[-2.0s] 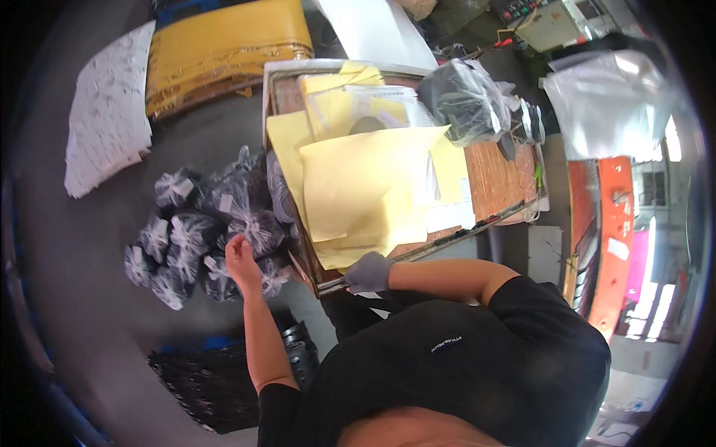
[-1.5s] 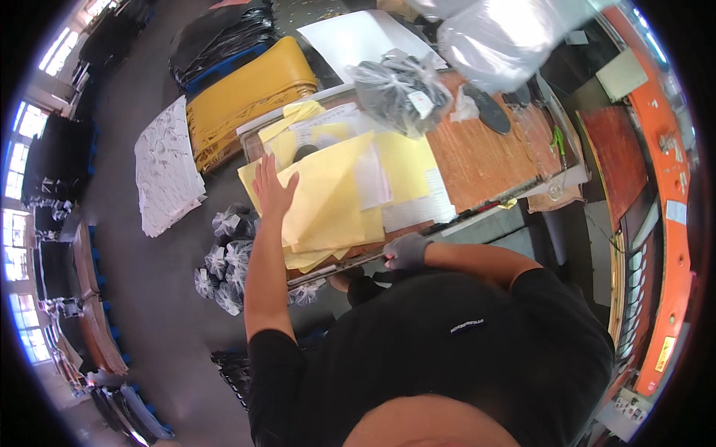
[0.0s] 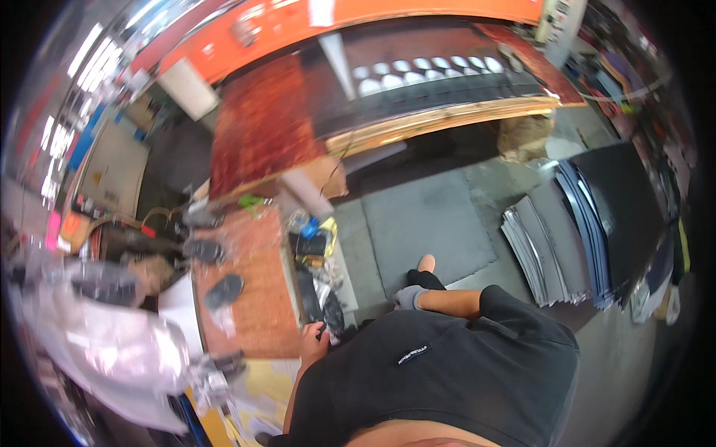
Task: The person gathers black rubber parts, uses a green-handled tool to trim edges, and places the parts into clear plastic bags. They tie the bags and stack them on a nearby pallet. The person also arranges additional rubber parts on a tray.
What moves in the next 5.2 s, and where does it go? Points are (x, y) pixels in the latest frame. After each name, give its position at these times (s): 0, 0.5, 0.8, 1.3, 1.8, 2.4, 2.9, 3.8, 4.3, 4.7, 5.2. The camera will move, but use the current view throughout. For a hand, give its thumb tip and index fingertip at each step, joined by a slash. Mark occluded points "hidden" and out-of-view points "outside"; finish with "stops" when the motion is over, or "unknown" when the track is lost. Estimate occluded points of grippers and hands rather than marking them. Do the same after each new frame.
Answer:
black rubber sole piece: (512, 59) (512, 59) (512, 59) (512, 59) (521, 69) (501, 73) (508, 60) (486, 68) (377, 60) (296, 110) (269, 301)
left hand: (327, 332)/(322, 324) (393, 200)/(391, 192) (413, 165)/(413, 160) (464, 111)/(465, 108) (457, 116)/(455, 115) (494, 73)/(487, 71) (493, 61)/(498, 65) (482, 73)/(481, 77) (374, 67)/(378, 68) (289, 116)/(292, 115) (269, 308)/(267, 307)
right hand: (398, 309)/(401, 306) (453, 179)/(454, 183) (491, 130)/(488, 134) (522, 85)/(523, 87) (521, 80)/(525, 77) (506, 65)/(509, 61) (514, 67)/(512, 63) (485, 52)/(484, 45) (395, 79)/(390, 84) (380, 119)/(381, 123) (376, 131)/(381, 134)

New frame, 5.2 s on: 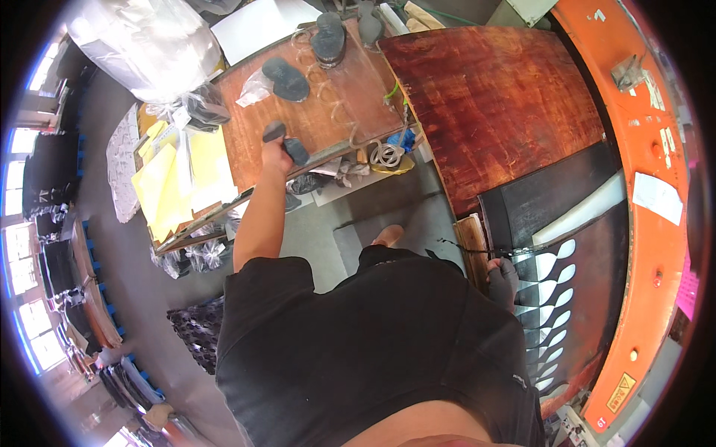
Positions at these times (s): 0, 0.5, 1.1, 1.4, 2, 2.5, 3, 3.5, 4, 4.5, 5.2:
black rubber sole piece: (285, 142) (326, 105) (422, 106) (427, 106) (266, 146) (263, 145) (270, 153) stops
left hand: (282, 138)/(284, 134) (313, 109)/(321, 105) (416, 106)/(420, 105) (415, 109)/(420, 107) (258, 143)/(263, 138) (285, 138)/(277, 134) (274, 151)/(272, 148) (268, 139)/(261, 144) (274, 118)/(265, 120) (397, 143)/(399, 133) (534, 216)/(525, 221)
right hand: (492, 264)/(488, 268) (489, 266)/(486, 267) (488, 267)/(485, 268) (487, 267)/(484, 270) (495, 267)/(492, 270) (500, 264)/(497, 271) (502, 265)/(499, 273) (500, 265)/(495, 270) (485, 261)/(482, 261) (507, 302)/(510, 298) (538, 378)/(531, 374)

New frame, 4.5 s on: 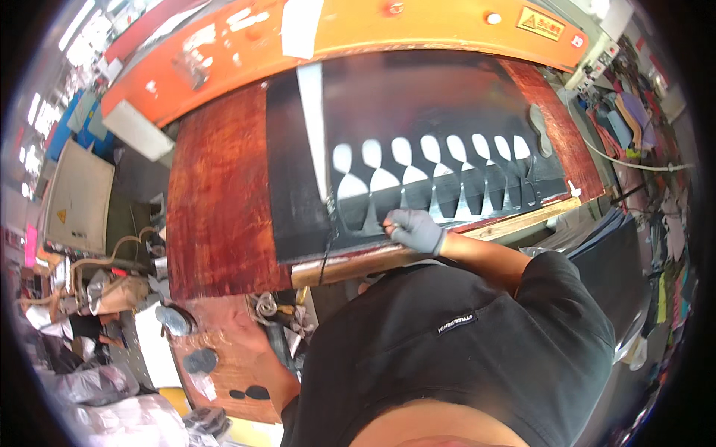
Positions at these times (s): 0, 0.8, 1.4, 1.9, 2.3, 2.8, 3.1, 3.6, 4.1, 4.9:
black rubber sheet with sole-shaped cutouts: (425, 136) (447, 132) (452, 149) (433, 140) (440, 139) (455, 138) (458, 135) (438, 139) (401, 235) (401, 235)
left hand: (241, 313)/(236, 308) (313, 194)/(318, 204) (328, 213)/(333, 217) (315, 170)/(314, 177) (409, 179)/(387, 165) (487, 208)/(481, 183) (443, 176)/(431, 157) (437, 266)/(434, 247) (401, 341)/(390, 338) (479, 367)/(480, 367)
right hand: (393, 231)/(391, 225) (518, 152)/(515, 160) (528, 147)/(524, 150) (517, 140)/(514, 143) (516, 140)/(514, 145) (517, 142)/(516, 146) (516, 142)/(515, 145) (514, 144)/(517, 138) (484, 138)/(485, 124) (349, 343)/(339, 342)

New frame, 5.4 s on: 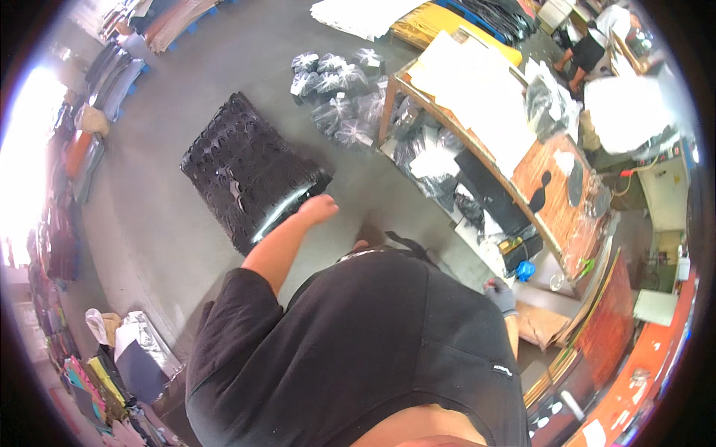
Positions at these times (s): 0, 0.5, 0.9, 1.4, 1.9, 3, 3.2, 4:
dark thermos with steel cap: hidden hidden hidden hidden (403, 120) (398, 167) (382, 189) (375, 194)
left hand: (335, 214)/(331, 210) (319, 232)/(315, 234) (342, 157)/(340, 158) (383, 148)/(383, 148) (401, 121)/(396, 109) (395, 154)/(391, 156) (380, 173)/(378, 178) (381, 192)/(401, 190)
right hand: (490, 286)/(493, 283) (469, 202)/(474, 202) (453, 193)/(458, 195) (396, 187)/(409, 184) (417, 174)/(420, 172) (376, 173)/(401, 183) (366, 183)/(399, 191) (369, 184)/(396, 206)

